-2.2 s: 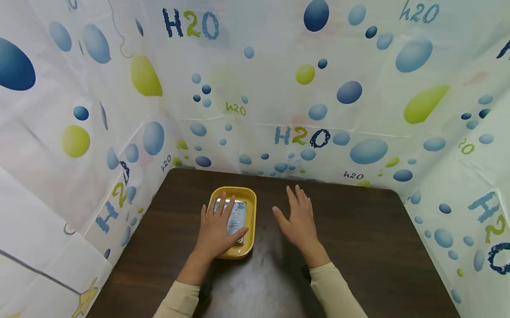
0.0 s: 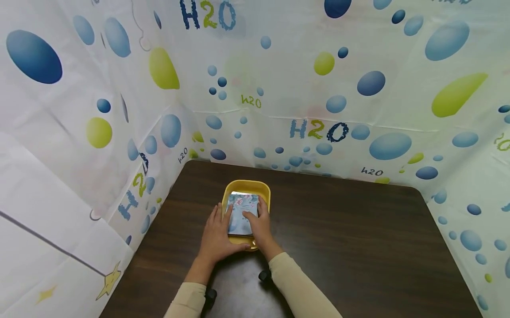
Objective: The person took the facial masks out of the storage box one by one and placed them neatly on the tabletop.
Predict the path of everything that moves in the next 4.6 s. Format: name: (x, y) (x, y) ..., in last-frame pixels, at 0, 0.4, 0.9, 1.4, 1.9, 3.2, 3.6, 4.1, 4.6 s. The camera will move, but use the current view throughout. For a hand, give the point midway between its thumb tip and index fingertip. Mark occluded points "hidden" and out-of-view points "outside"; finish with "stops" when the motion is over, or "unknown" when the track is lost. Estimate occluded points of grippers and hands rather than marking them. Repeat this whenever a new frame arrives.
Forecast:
blue floral facial mask packet: (242, 214) (243, 214) (242, 215) (245, 206) (260, 192) (291, 203) stops
right hand: (246, 203) (241, 206) (237, 207) (246, 200) (262, 187) (295, 203) stops

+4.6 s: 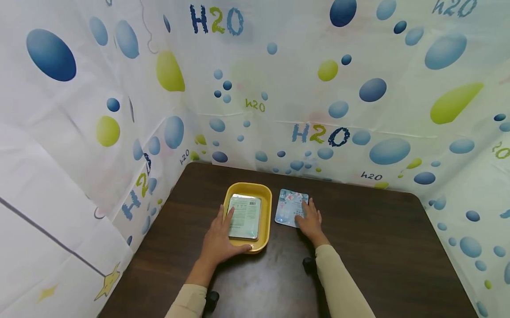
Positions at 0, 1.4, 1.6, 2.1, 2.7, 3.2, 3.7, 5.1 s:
right hand: (294, 208) (302, 201) (302, 200) (303, 196) (292, 186) (277, 182) (261, 189) (249, 202)

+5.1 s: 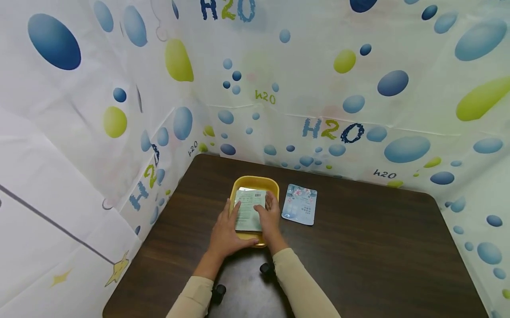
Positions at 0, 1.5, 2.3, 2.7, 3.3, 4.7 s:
pale green facial mask packet: (250, 210) (249, 207) (250, 201) (258, 196) (269, 190) (299, 181)
right hand: (255, 197) (248, 200) (252, 195) (261, 190) (274, 184) (305, 179)

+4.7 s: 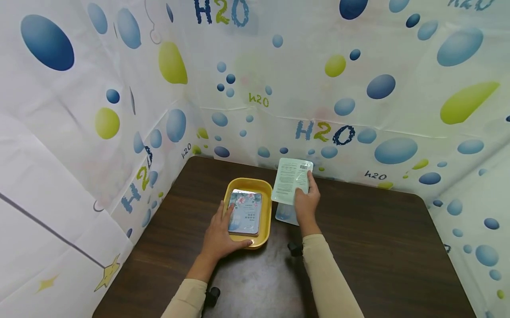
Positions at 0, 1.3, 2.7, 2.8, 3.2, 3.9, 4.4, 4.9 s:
pale green facial mask packet: (292, 182) (321, 188) (326, 210) stops
right hand: (298, 180) (326, 187) (333, 208) stops

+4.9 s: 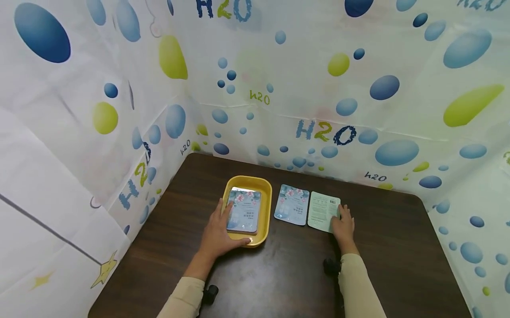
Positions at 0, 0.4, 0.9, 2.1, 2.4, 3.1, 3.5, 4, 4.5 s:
right hand: (332, 210) (338, 206) (340, 194) (301, 173) (282, 174) (255, 185) (246, 195) (245, 197) (243, 199)

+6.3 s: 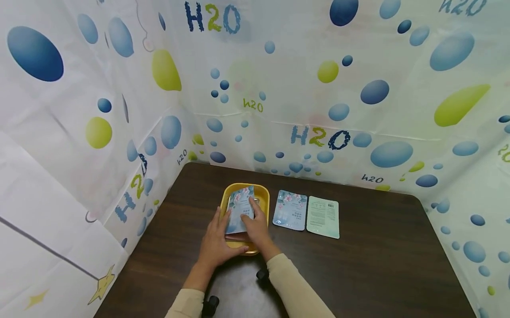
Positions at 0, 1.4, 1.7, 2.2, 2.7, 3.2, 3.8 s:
blue floral facial mask packet: (240, 209) (263, 189) (269, 187) (284, 185) (301, 183) (314, 181) (338, 189)
right hand: (240, 204) (266, 185) (272, 183) (287, 180) (305, 179) (319, 178) (343, 186)

